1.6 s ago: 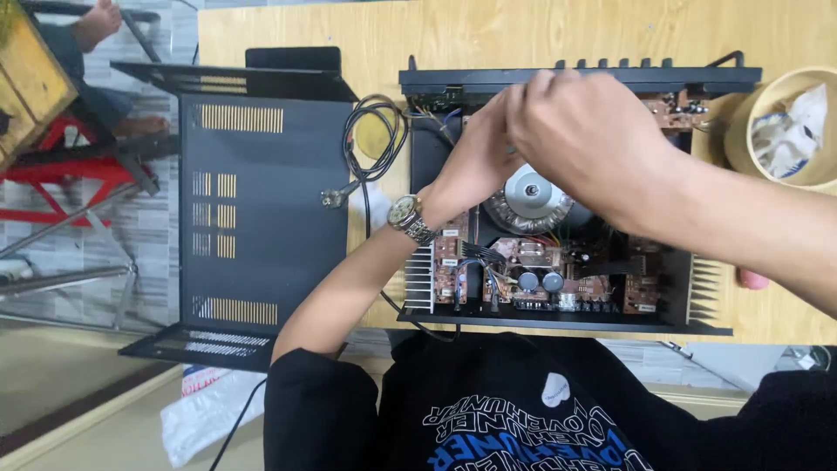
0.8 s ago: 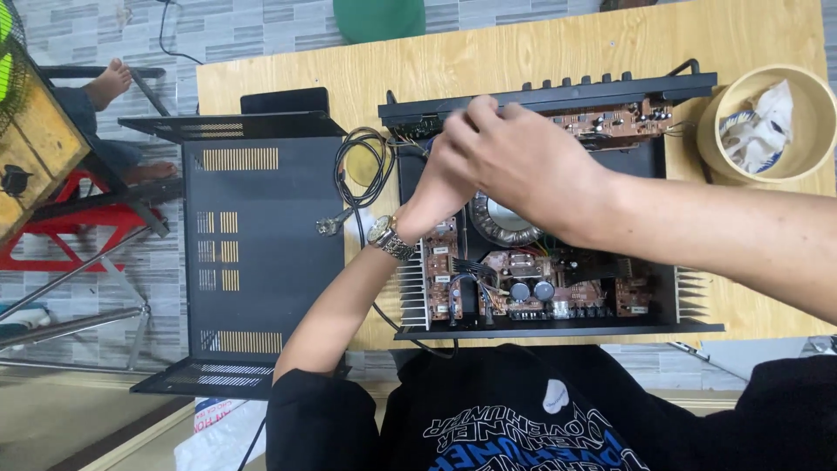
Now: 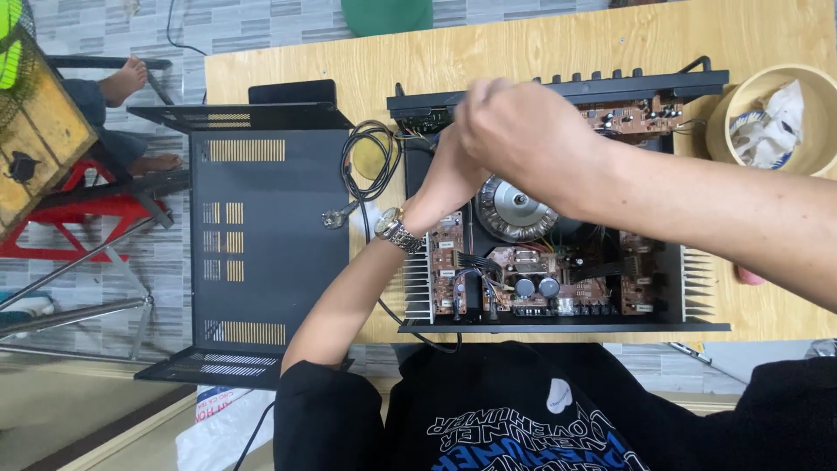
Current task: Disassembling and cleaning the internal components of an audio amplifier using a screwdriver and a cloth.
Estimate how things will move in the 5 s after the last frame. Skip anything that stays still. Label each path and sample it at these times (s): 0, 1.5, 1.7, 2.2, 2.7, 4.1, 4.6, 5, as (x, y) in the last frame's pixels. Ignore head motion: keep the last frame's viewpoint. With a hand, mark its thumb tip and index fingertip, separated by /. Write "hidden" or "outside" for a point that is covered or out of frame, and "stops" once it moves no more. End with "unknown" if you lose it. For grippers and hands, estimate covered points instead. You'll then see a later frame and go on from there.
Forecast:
orange-handled screwdriver: hidden hidden hidden (487, 150) hidden (485, 150) (484, 136) (483, 125)
left hand: (515, 145)/(506, 122) (509, 148)/(496, 146) (507, 149)/(495, 144) (519, 146)/(513, 129) (512, 147)/(510, 128) (514, 147)/(502, 137) (506, 141)/(506, 131) (512, 138)/(495, 127)
right hand: (498, 120)/(494, 102) (489, 126)/(491, 91) (511, 136)/(471, 125) (519, 107)/(528, 105) (505, 117)/(516, 93) (526, 107)/(544, 131) (526, 140)/(467, 123) (473, 151)/(509, 85)

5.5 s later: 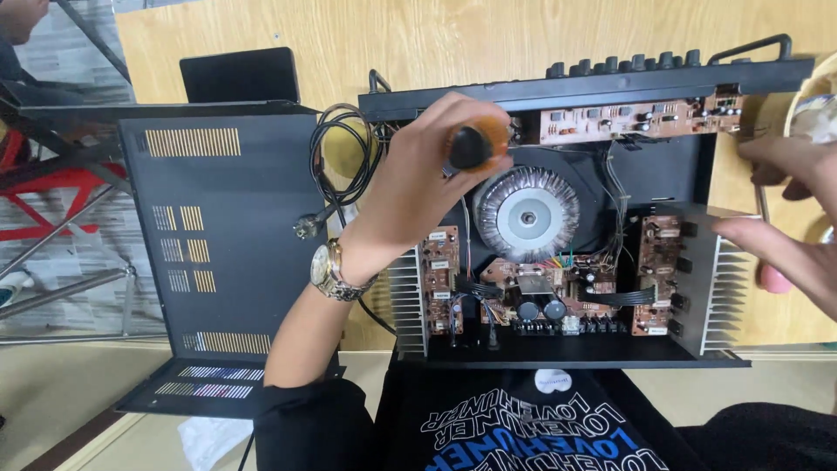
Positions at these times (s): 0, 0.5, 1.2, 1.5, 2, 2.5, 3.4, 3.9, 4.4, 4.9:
orange-handled screwdriver: (476, 147) (692, 470) outside (753, 312) (734, 307) (738, 309) (749, 334) stops
small white cleaning cloth: (819, 115) (819, 115) (819, 115) (819, 115) (819, 115) (819, 115) (819, 115) (819, 115) outside outside
left hand: (516, 164)/(510, 131) outside (474, 402)/(463, 382) (418, 397)/(411, 376) (420, 383)/(412, 375) (420, 382)/(414, 372) (399, 393)/(380, 389) (400, 400)/(385, 394) stops
right hand: (729, 231)/(755, 137) outside/(712, 413) (822, 358)/(802, 357) (736, 337)/(762, 330) (711, 323)/(742, 313) (716, 327)/(748, 316) outside unknown

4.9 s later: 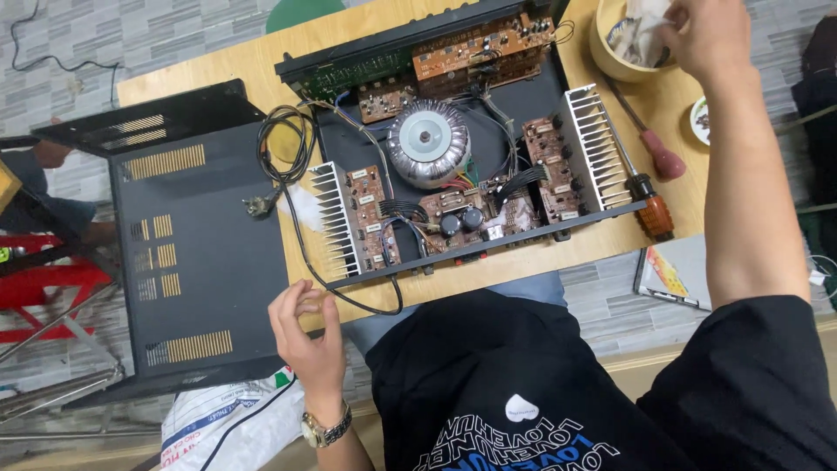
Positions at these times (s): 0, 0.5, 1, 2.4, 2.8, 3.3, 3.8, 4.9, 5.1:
small white cleaning cloth: (653, 26) (544, 109) (375, 239) (366, 269) (381, 241) (396, 255) (390, 250) (407, 250) (406, 241)
left hand: (322, 295)/(305, 281) (323, 286)/(300, 276) (403, 266)/(369, 207) (410, 248)/(393, 221) (407, 241)/(400, 223) (399, 240)/(401, 228) (382, 242)/(389, 229) (398, 234)/(406, 227) (417, 237)/(411, 220)

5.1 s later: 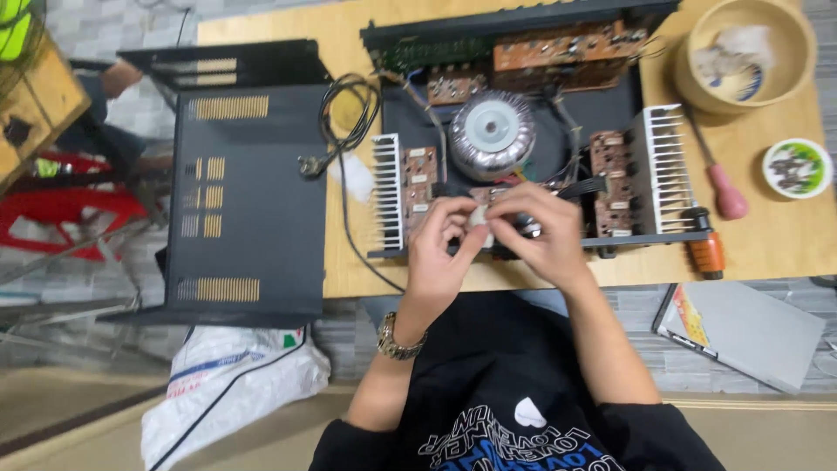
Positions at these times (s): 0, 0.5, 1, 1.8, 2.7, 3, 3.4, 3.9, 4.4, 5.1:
small white cleaning cloth: (480, 220) (482, 217) (527, 117) (507, 96) (533, 94) (514, 129) (499, 110) (479, 85) (475, 118) (479, 159)
left hand: (480, 222)/(477, 205) (480, 214)/(480, 205) (433, 196)/(426, 184) stops
right hand: (489, 218)/(489, 216) (483, 219)/(486, 213) (529, 132)/(528, 121) (507, 110)/(508, 103) (527, 108)/(534, 102) (514, 134)/(517, 126) (483, 145)/(490, 141) (484, 95)/(481, 88) (483, 141)/(489, 139) (450, 135)/(459, 132)

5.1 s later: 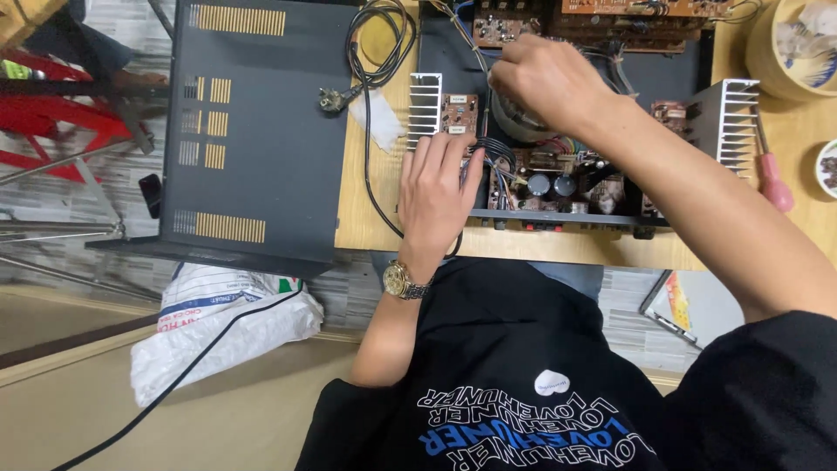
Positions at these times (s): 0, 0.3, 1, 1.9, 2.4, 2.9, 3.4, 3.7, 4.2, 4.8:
small white cleaning cloth: (528, 113) (525, 133) (551, 107) (606, 70) hidden hidden hidden hidden (527, 38) (572, 84)
right hand: (500, 81)/(511, 78) (552, 132)/(547, 135) (548, 117)/(572, 109) (607, 69)/(622, 72) (534, 77)/(532, 73) (527, 82)/(521, 84) (543, 100)/(557, 101) (533, 86)/(547, 89) (534, 47)/(549, 43) (573, 96)/(583, 93)

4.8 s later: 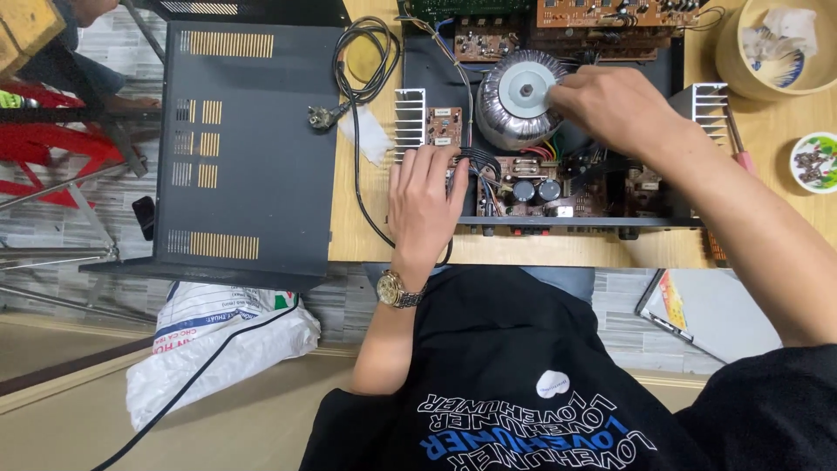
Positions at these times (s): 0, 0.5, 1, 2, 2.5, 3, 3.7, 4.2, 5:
small white cleaning cloth: (551, 96) (518, 79) (537, 66) (531, 58) (548, 51) (544, 48) (525, 61) (541, 76) (540, 83)
right hand: (553, 107)/(562, 104) (529, 83)/(544, 81) (562, 86)/(546, 65) (537, 60)/(532, 55) (546, 58)/(549, 46) (549, 56)/(557, 46) (535, 68)/(536, 51) (550, 77)/(551, 73) (541, 90)/(546, 86)

